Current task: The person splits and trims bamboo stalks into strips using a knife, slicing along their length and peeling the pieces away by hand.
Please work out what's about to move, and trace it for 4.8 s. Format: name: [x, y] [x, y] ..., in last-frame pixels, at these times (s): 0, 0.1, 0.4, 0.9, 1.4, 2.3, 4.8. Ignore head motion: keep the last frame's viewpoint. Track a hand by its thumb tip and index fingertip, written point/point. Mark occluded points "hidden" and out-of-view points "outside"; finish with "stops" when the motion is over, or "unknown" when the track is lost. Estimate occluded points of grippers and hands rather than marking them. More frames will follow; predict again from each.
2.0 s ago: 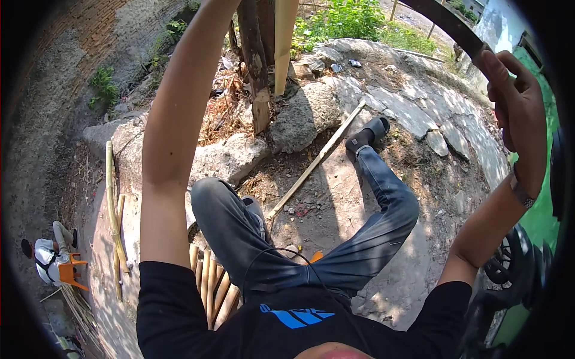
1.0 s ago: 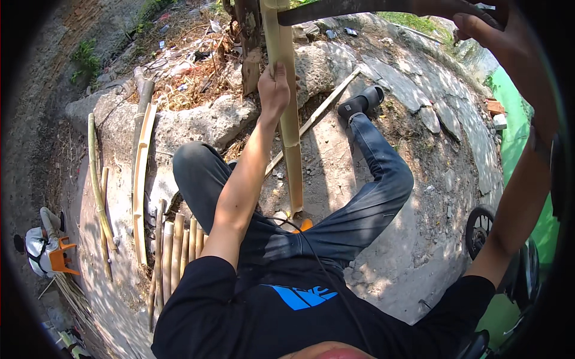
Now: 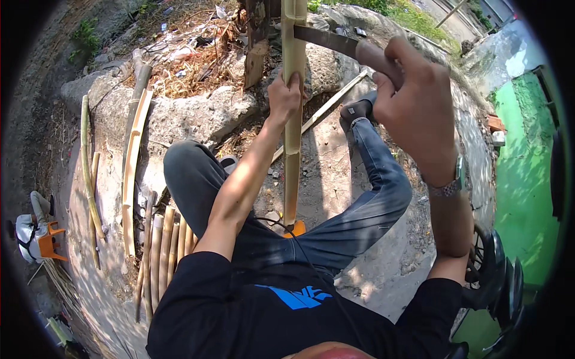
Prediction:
long knife with wooden handle: [346, 46] [339, 47] [327, 49] hidden hidden [358, 3] [375, 24]
wide split bamboo piece: [293, 85] [288, 84] [292, 84] [336, 72] [330, 27] outside [325, 27]
left hand: [299, 72]/[299, 72] [298, 75]/[298, 75] [300, 73]/[298, 73] outside/[340, 0] outside unknown
right hand: [402, 48]/[403, 31] [377, 66]/[378, 51] [361, 76]/[365, 63] unknown

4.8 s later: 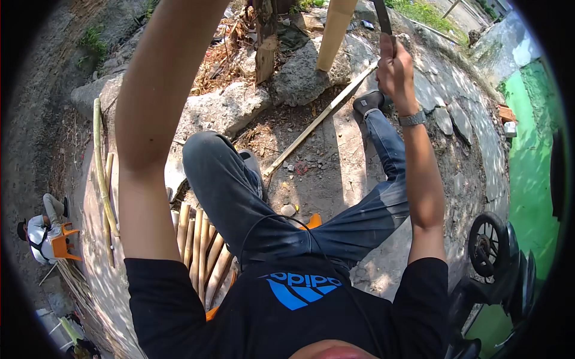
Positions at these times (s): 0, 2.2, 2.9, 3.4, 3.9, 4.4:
long knife with wooden handle: [384, 20] [349, 20] [356, 35] [431, 38] [358, 57] [364, 81]
wide split bamboo piece: [338, 22] hidden outside [343, 18] [349, 47] [360, 57]
right hand: [383, 34]/[382, 50] [352, 67]/[348, 88] [358, 76]/[358, 99] [456, 32]/[431, 47] [359, 76]/[358, 88] [363, 107]/[364, 121]

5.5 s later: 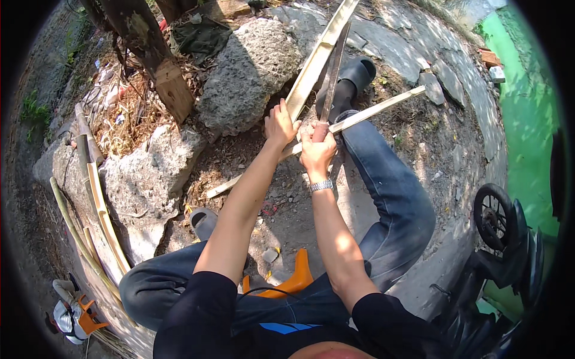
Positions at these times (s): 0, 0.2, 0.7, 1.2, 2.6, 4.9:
long knife with wooden handle: [334, 72] [339, 71] [396, 52] [504, 34] hidden [316, 48]
wide split bamboo piece: [319, 56] [317, 54] [316, 65] [232, 1] hidden [266, 35]
left hand: [297, 121]/[280, 97] [295, 122]/[279, 105] [275, 176]/[264, 157] [278, 244]/[190, 171] unknown
right hand: [301, 129]/[312, 126] [304, 123]/[315, 121] [324, 100]/[342, 111] [295, 132]/[322, 140] outside/[373, 333] [317, 121]/[321, 128]

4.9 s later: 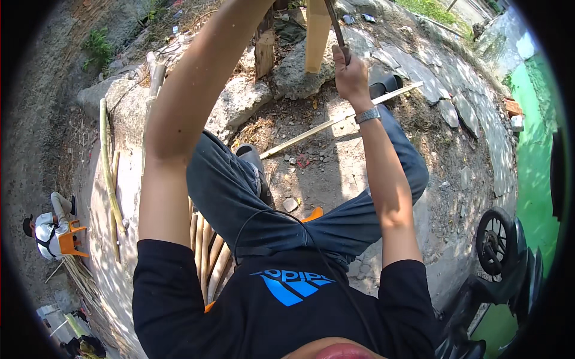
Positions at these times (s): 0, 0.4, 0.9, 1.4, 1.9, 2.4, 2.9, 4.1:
long knife with wooden handle: [335, 22] [298, 25] [312, 33] [309, 36] [307, 21] [299, 8] [320, 26] [303, 30]
wide split bamboo piece: [317, 22] outside outside [300, 1] outside outside hidden outside
right hand: [334, 44]/[337, 59] [301, 48]/[307, 64] [317, 57]/[321, 75] [307, 58]/[308, 81] [296, 53]/[290, 73] [302, 41]/[303, 64] [319, 39]/[321, 57] [304, 50]/[308, 69]

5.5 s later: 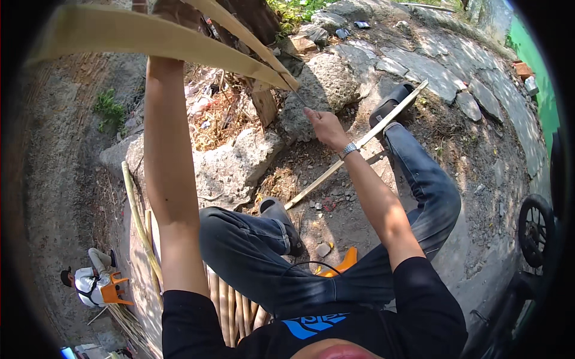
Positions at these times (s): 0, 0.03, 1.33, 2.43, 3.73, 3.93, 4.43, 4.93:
long knife with wooden handle: [295, 92] [292, 89] [304, 104] [313, 94] [302, 91] [332, 87] [363, 94] [326, 148]
wide split bamboo piece: [184, 43] [194, 26] [228, 46] [248, 35] [213, 53] [201, 52] [149, 135] [121, 141]
left hand: [133, 14]/outside [123, 16]/outside outside/[182, 3] outside [144, 33]/[173, 30] [115, 43]/[136, 39] [67, 130]/[86, 103] [39, 162]/[47, 140]
right hand: [306, 109]/[319, 130] [306, 109]/[320, 131] [318, 121]/[325, 136] [320, 121]/[329, 131] [316, 115]/[323, 136] [343, 127]/[348, 148] [376, 158]/[364, 175] [343, 181]/[346, 199]

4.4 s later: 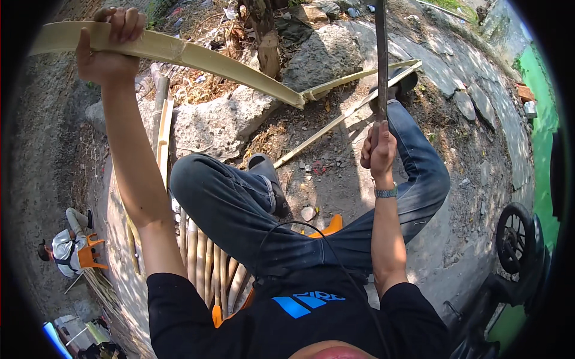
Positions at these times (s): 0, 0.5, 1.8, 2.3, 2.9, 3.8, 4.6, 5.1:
long knife with wooden handle: [383, 63] [333, 110] [353, 113] [373, 123] [372, 131] [366, 127] [361, 125] [343, 125]
wide split bamboo piece: [171, 49] [142, 48] [261, 65] [379, 53] [348, 112] [323, 100] [214, 153] [211, 158]
thin bamboo strip: [344, 116] [344, 116] [344, 116] [344, 116] [344, 116] [323, 102] [216, 156] [213, 158]
narrow split bamboo strip: [358, 76] [358, 76] [358, 76] [358, 76] [358, 76] [264, 78] [194, 160] [192, 162]
left hand: [83, 33]/[114, 8] [43, 64]/[60, 38] [253, 94]/[241, 95] [377, 64]/[358, 54] [334, 132]/[324, 107] [322, 104]/[318, 91] [184, 222]/[179, 208] [222, 232]/[210, 225]
right hand: [386, 123]/[370, 138] [345, 145]/[344, 164] [354, 151]/[351, 166] [366, 150]/[356, 163] [362, 156]/[355, 167] [360, 147]/[353, 160] [358, 144]/[354, 159] [347, 154]/[347, 168]

